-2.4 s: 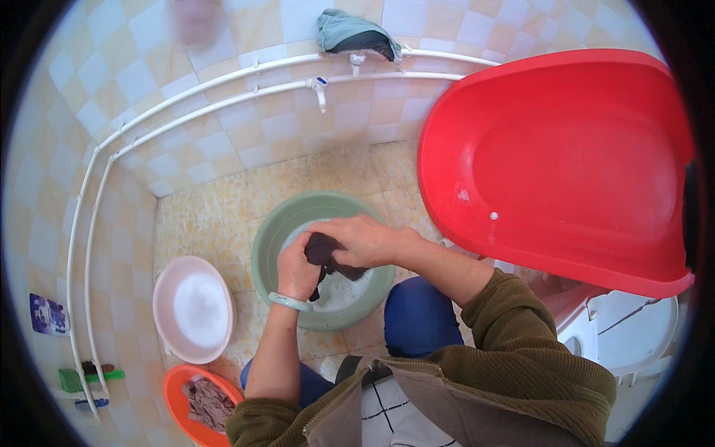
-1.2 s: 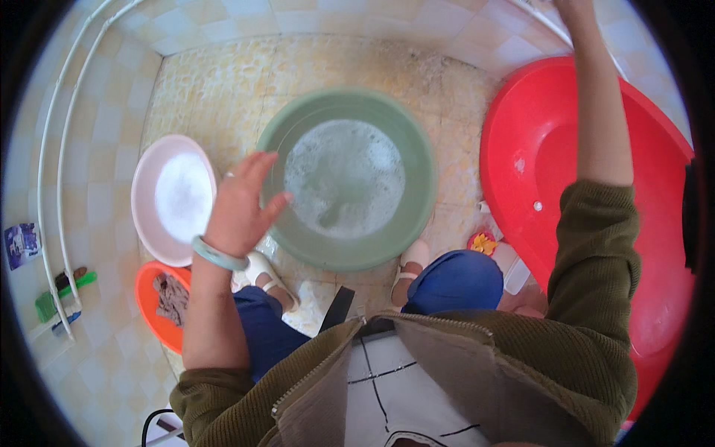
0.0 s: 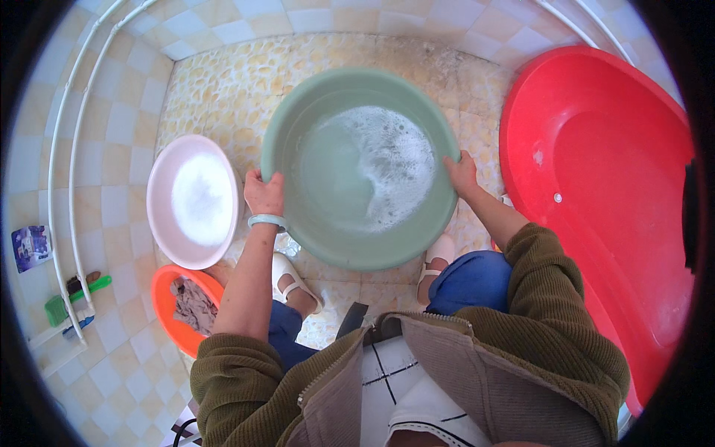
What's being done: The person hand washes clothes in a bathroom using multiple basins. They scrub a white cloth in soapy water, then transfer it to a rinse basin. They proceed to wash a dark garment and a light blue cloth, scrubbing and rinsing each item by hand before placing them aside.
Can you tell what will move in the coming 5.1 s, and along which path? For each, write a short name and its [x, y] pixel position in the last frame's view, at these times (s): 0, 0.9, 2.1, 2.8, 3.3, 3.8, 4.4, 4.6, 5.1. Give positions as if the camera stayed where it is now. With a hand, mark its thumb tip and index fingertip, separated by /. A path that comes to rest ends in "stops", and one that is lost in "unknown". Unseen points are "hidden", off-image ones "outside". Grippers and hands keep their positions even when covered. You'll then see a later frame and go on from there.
green plastic basin: [360, 169] [344, 170] [232, 133] [169, 187] [171, 180] [238, 107] [192, 126] [159, 185] [314, 87]
left hand: [278, 171]/[266, 171] [256, 177]/[246, 178] [229, 210]/[235, 204] [246, 193]/[249, 187] [248, 181]/[251, 177] [254, 186]/[258, 180] [253, 192]/[255, 186] [262, 189]/[263, 183] [262, 173]/[259, 159]
right hand: [447, 158]/[457, 155] [440, 138]/[445, 135] [167, 22]/[173, 30] [65, 226]/[70, 229] [63, 233]/[62, 219] [164, 37]/[166, 25] [110, 185]/[97, 169] [125, 297]/[115, 288] [424, 31]/[426, 22]

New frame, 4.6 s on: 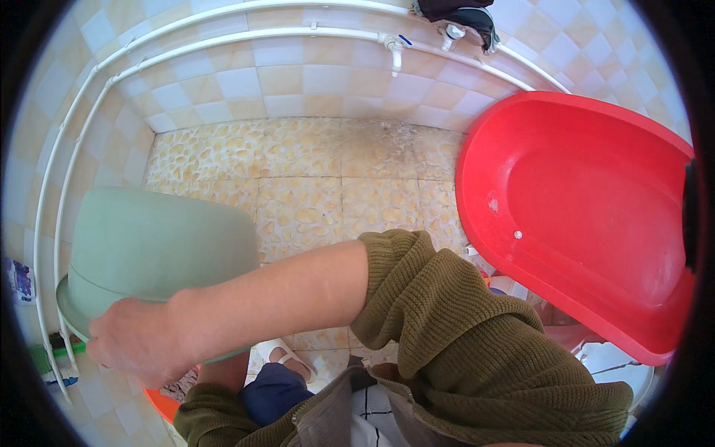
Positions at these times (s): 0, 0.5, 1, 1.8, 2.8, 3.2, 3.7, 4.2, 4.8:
green plastic basin: [159, 257] [293, 172] [314, 188] [341, 171] stops
left hand: [245, 269]/[244, 263] [248, 253]/[243, 239] [264, 241]/[260, 232] [295, 209]/[293, 207] [291, 224]/[289, 228] [281, 232]/[279, 232] [249, 212]/[252, 195] [209, 270]/[213, 247] [230, 245]/[236, 223]
right hand: [138, 359]/[125, 350] [384, 117]/[384, 108] [404, 119]/[408, 108] [404, 31]/[400, 31] [393, 258]/[376, 243] [399, 251]/[403, 250] [419, 221]/[413, 217] [383, 237]/[382, 226] [364, 254]/[355, 238]

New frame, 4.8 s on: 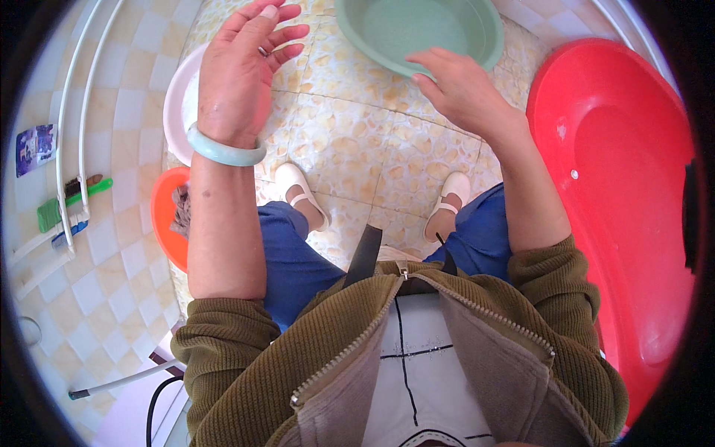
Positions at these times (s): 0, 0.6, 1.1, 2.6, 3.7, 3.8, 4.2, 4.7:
left hand: [264, 11]/[280, 1] [322, 17]/[333, 9] [405, 48]/[397, 37] [408, 79]/[424, 82] [411, 64]/[402, 51] [408, 65]/[400, 51] [407, 69]/[402, 53] [406, 72]/[401, 57]
right hand: [421, 79]/[415, 61] [423, 96]/[421, 85] [417, 95]/[417, 82] [408, 96]/[408, 89] [609, 427]/[584, 435] [600, 440]/[583, 434] [592, 431]/[583, 416] [587, 429]/[561, 440]

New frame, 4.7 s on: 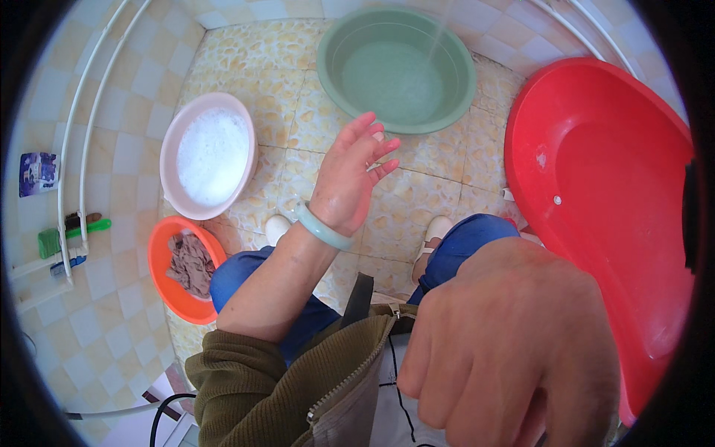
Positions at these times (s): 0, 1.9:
left hand: [376, 135]/[373, 118] [398, 139]/[396, 124]

